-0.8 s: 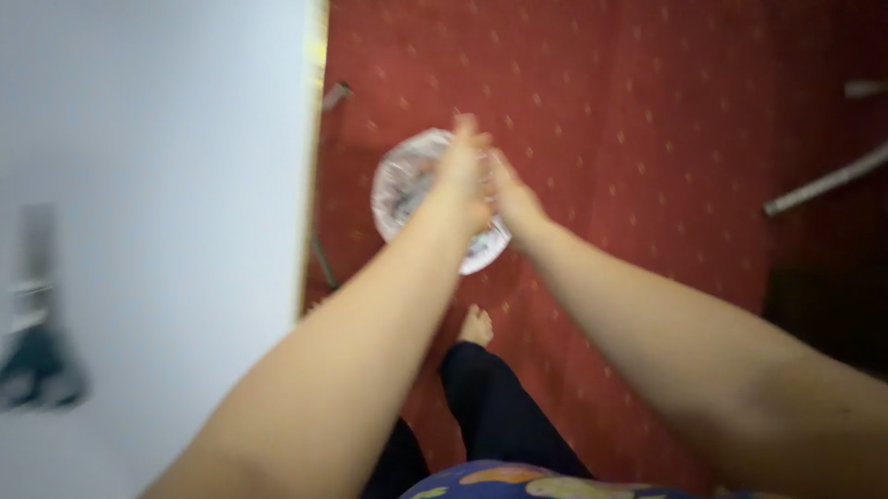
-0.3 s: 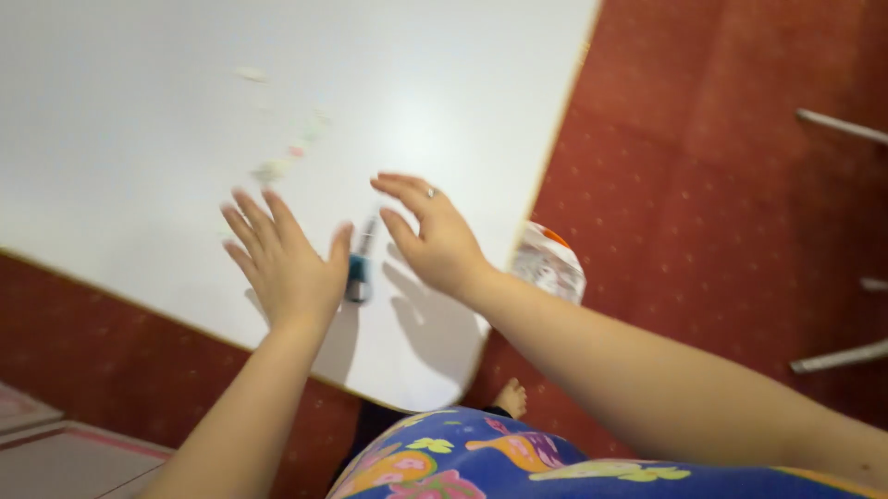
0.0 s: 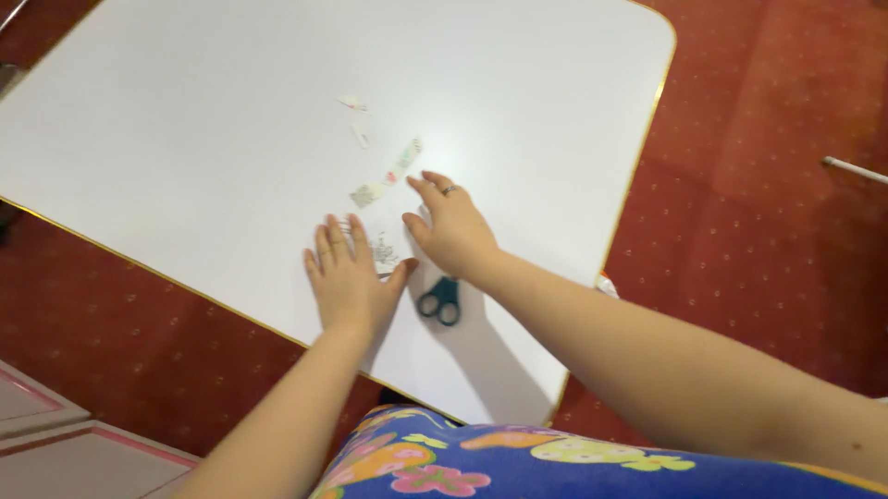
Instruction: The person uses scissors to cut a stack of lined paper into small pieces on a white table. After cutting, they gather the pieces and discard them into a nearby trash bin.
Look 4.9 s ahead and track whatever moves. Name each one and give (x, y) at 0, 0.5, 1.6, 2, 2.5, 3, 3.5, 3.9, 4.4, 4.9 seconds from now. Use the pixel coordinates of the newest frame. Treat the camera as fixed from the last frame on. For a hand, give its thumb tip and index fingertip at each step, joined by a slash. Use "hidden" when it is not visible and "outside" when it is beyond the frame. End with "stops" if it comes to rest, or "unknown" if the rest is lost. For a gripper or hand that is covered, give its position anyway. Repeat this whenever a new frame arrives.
long printed paper strip: (388, 176) (398, 182) (397, 150) (400, 149) (410, 170) (402, 188) (418, 195) (558, 195) (688, 208) (586, 245)
diamond-shaped printed paper scrap: (384, 251) (384, 251) (384, 251) (384, 251) (388, 242) (379, 237) (380, 227) hidden hidden hidden
thin paper sliver: (352, 103) (352, 103) (405, 108) (394, 117) (382, 143) (366, 175) (346, 215) hidden hidden hidden
small rectangular paper scrap: (361, 133) (361, 133) (361, 133) (361, 133) (419, 194) (407, 224) (414, 230) hidden hidden hidden
left hand: (408, 262)/(343, 217) (392, 241)/(393, 216) (396, 110)/(394, 101) (389, 123)/(383, 119) (394, 254)/(379, 246) (387, 236)/(373, 235) (377, 206)/(386, 206) (518, 169)/(534, 173) (635, 207)/(645, 218) (550, 235)/(549, 246)
right hand: (405, 218)/(412, 179) (404, 212)/(410, 190) (417, 155)/(415, 156) (422, 160)/(421, 158) (446, 179)/(448, 180) (429, 192)/(432, 172) (438, 200)/(440, 199) (532, 201)/(534, 195) (652, 247)/(659, 238) (599, 277)/(600, 261)

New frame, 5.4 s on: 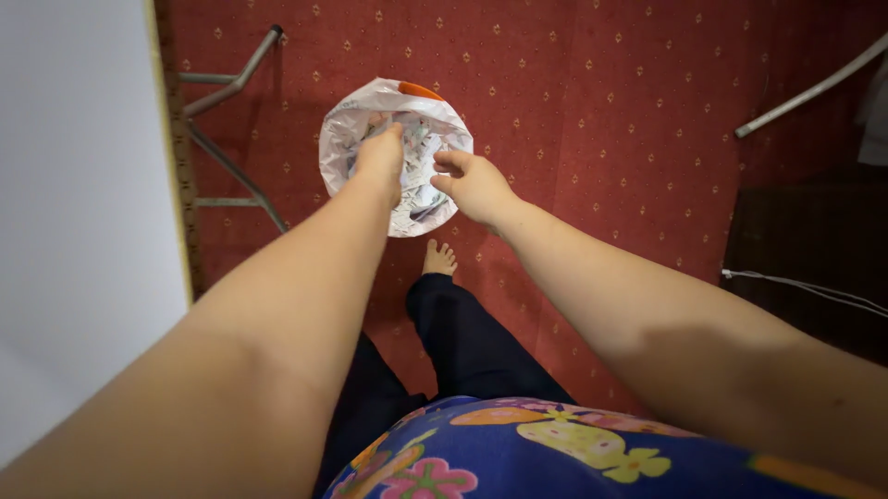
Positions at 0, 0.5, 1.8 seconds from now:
teal-handled scissors: (247, 364) (247, 364) (124, 431)
left hand: (397, 122)/(389, 134) (252, 187)/(242, 156) (189, 313)/(178, 284)
right hand: (434, 180)/(435, 154) (378, 129)/(379, 101) (220, 267)/(214, 228)

